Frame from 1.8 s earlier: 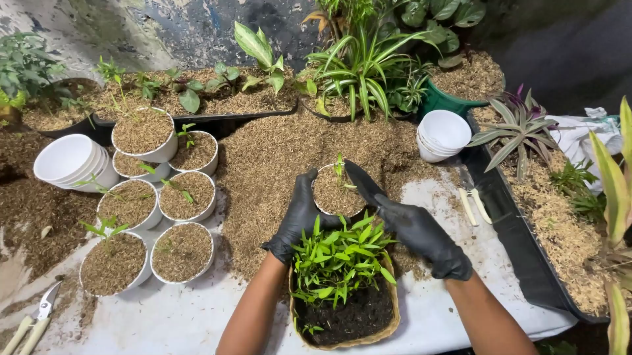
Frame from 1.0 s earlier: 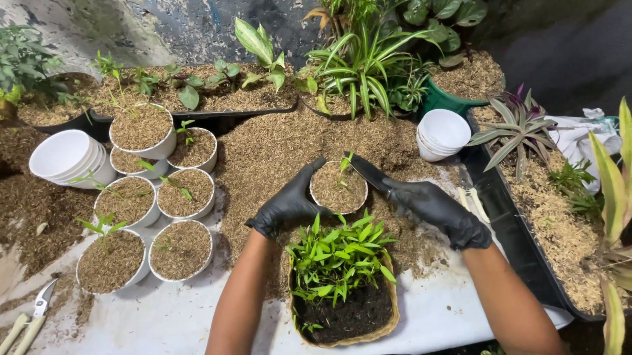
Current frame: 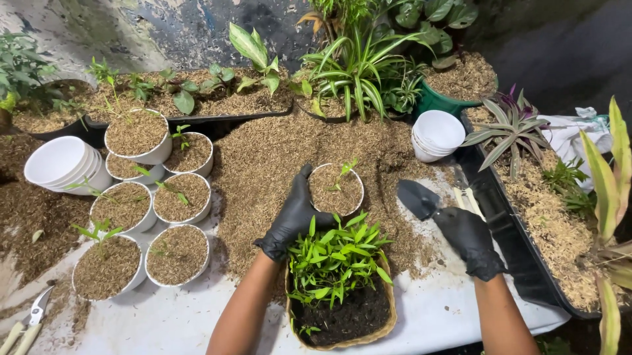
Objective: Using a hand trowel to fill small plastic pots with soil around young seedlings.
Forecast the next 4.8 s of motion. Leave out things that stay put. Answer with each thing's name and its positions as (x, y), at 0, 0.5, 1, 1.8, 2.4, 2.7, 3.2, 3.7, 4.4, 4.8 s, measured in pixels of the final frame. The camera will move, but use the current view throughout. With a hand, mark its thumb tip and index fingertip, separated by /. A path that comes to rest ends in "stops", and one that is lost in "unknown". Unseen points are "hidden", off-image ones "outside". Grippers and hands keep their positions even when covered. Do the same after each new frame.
black hand trowel: (425, 204) (406, 194) (376, 195) (366, 187) (365, 181) (361, 185) (366, 175) (363, 183) (360, 170) (358, 181)
left hand: (340, 218)/(311, 163) (331, 218)/(317, 159) (331, 220)/(316, 163) (340, 216)/(307, 159) (319, 213)/(301, 154) (325, 216)/(304, 160) (321, 216)/(301, 160) (318, 220)/(314, 159) (333, 216)/(305, 162) (315, 217)/(307, 155)
right hand: (430, 215)/(435, 211) (417, 208)/(417, 201) (392, 222)/(385, 206) (383, 209)/(376, 199) (386, 202)/(378, 190) (377, 211)/(372, 197) (386, 190)/(380, 179) (380, 202)/(371, 192) (379, 184)/(370, 174) (374, 193)/(364, 181)

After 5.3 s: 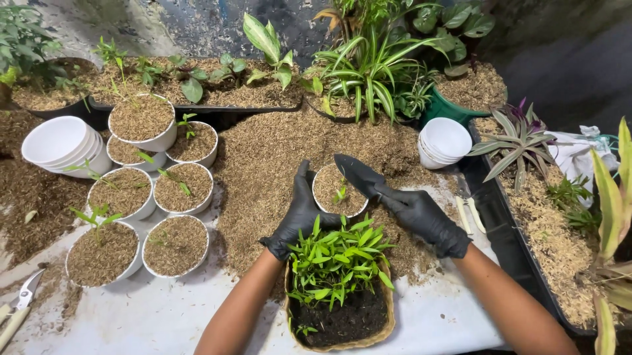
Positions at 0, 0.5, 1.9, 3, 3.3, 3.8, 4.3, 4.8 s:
white plastic pot with seedling: (341, 190) (339, 190) (340, 192) (341, 191) (345, 193) (341, 193) (325, 188) (176, 192)
black hand trowel: (366, 180) (373, 171) (362, 172) (365, 177) (419, 194) (415, 201) (409, 210) (401, 223)
left hand: (348, 218)/(305, 156) (324, 212)/(312, 150) (327, 219)/(306, 155) (322, 212)/(309, 153) (322, 201)/(309, 163) (313, 198)/(316, 189) (298, 197)/(301, 191) (125, 193)/(140, 194)
right hand: (377, 199)/(371, 187) (391, 190)/(383, 178) (384, 187)/(374, 176) (379, 195)/(370, 178) (420, 228)/(428, 199) (396, 198)/(384, 197) (354, 179)/(349, 201) (201, 156)/(206, 191)

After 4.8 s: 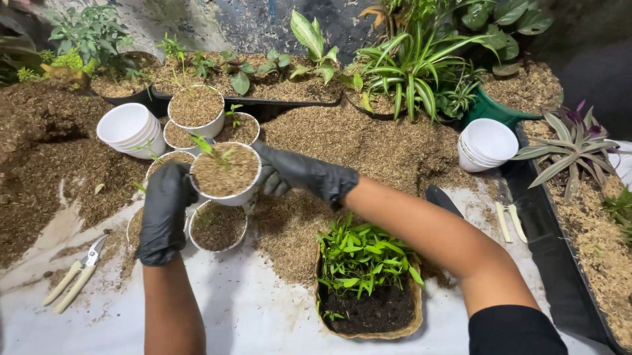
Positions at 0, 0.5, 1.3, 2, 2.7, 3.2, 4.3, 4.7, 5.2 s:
white plastic pot with seedling: (226, 173) (178, 166) (182, 160) (186, 152) (180, 157) (184, 151) stops
black hand trowel: (444, 202) (444, 202) (444, 202) (444, 202) (444, 202) (444, 202) (455, 183) (284, 205) (336, 182)
left hand: (184, 170)/(195, 173) (141, 169)/(150, 173) (156, 159)/(159, 152) (169, 169)/(163, 164) (178, 167)/(116, 145) (213, 164)/(134, 134) (295, 159)/(265, 132) (262, 154)/(234, 131) (265, 157)/(241, 133)
right hand: (253, 140)/(253, 174) (191, 132)/(200, 153) (169, 197)/(194, 110) (172, 181)/(205, 111) (244, 117)/(260, 98) (444, 186)/(439, 167) (448, 214)/(451, 194) (292, 210)/(291, 208) (340, 184)/(347, 182)

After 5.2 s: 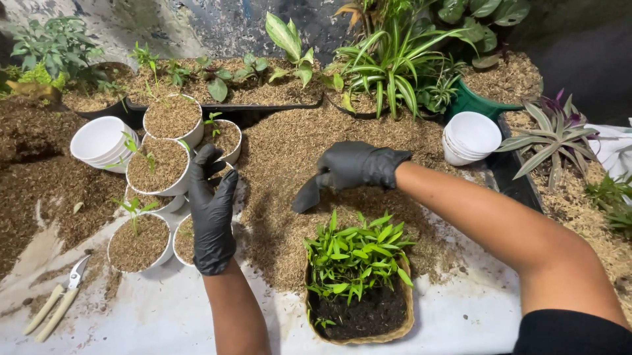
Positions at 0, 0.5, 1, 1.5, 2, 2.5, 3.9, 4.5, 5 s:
black hand trowel: (312, 190) (407, 145) (452, 205) (459, 211) (469, 215) (459, 205) (399, 191) (402, 192) (419, 194)
left hand: (238, 168)/(212, 145) (286, 169)/(269, 158) (254, 172)/(253, 165) (269, 169)/(259, 162) (252, 171)/(257, 167) (346, 136)/(368, 129) (269, 125)/(250, 123) (329, 126)/(332, 121) (263, 124)/(236, 123)
right hand: (321, 188)/(328, 186) (432, 136)/(428, 140) (480, 224)/(469, 216) (484, 236)/(467, 226) (492, 241)/(474, 228) (480, 234)/(458, 221) (423, 221)/(415, 205) (426, 223)/(419, 205) (441, 226)/(435, 208)

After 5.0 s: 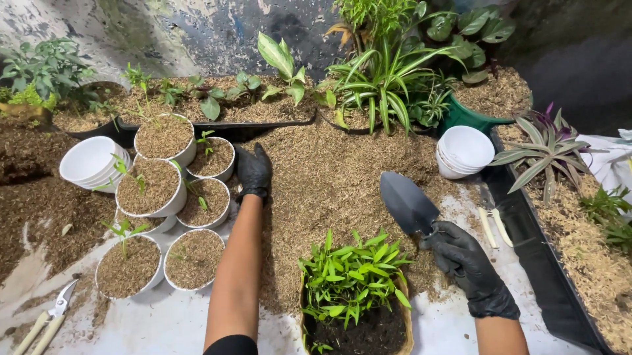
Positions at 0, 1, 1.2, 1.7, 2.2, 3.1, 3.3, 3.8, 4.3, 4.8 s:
black hand trowel: (415, 211) (413, 217) (415, 216) (422, 215) (414, 210) (411, 157) (339, 146) (252, 167) (262, 167) (318, 167)
left hand: (257, 143)/(230, 142) (277, 134)/(268, 142) (339, 138)/(346, 142) (263, 166)/(237, 155) (265, 149)/(255, 150) (390, 174)/(403, 167) (351, 165)/(357, 167) (262, 191)/(252, 181) (268, 186)/(268, 186) (320, 191)/(318, 185)
right hand: (439, 245)/(432, 226) (441, 251)/(432, 230) (442, 249)/(434, 232) (450, 249)/(440, 228) (445, 245)/(433, 223) (408, 197)/(409, 178) (345, 199)/(348, 163) (429, 235)/(426, 205) (446, 244)/(436, 221) (445, 248)/(435, 227)

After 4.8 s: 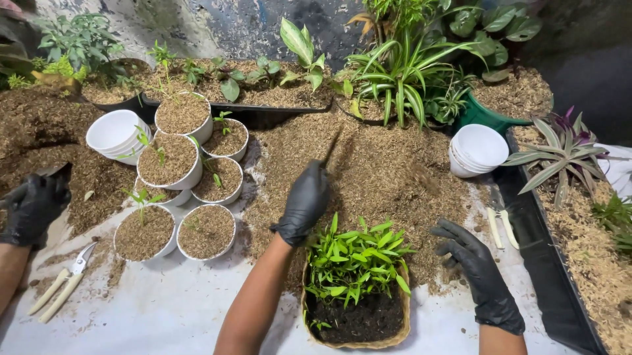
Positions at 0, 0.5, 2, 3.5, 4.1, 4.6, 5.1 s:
black hand trowel: (330, 153) (266, 207) (355, 205) (383, 190) (413, 189) (424, 165) (435, 202)
left hand: (329, 176)/(328, 170) (267, 225)/(263, 225) (298, 166)/(303, 155) (397, 306)/(408, 281) (380, 305)/(400, 266) (303, 183)/(295, 160) (305, 185)/(297, 162)
right hand: (448, 241)/(440, 221) (451, 244)/(442, 225) (376, 218)/(363, 209) (389, 217)/(384, 202) (413, 222)/(414, 206) (423, 183)/(426, 178) (436, 227)/(438, 218)

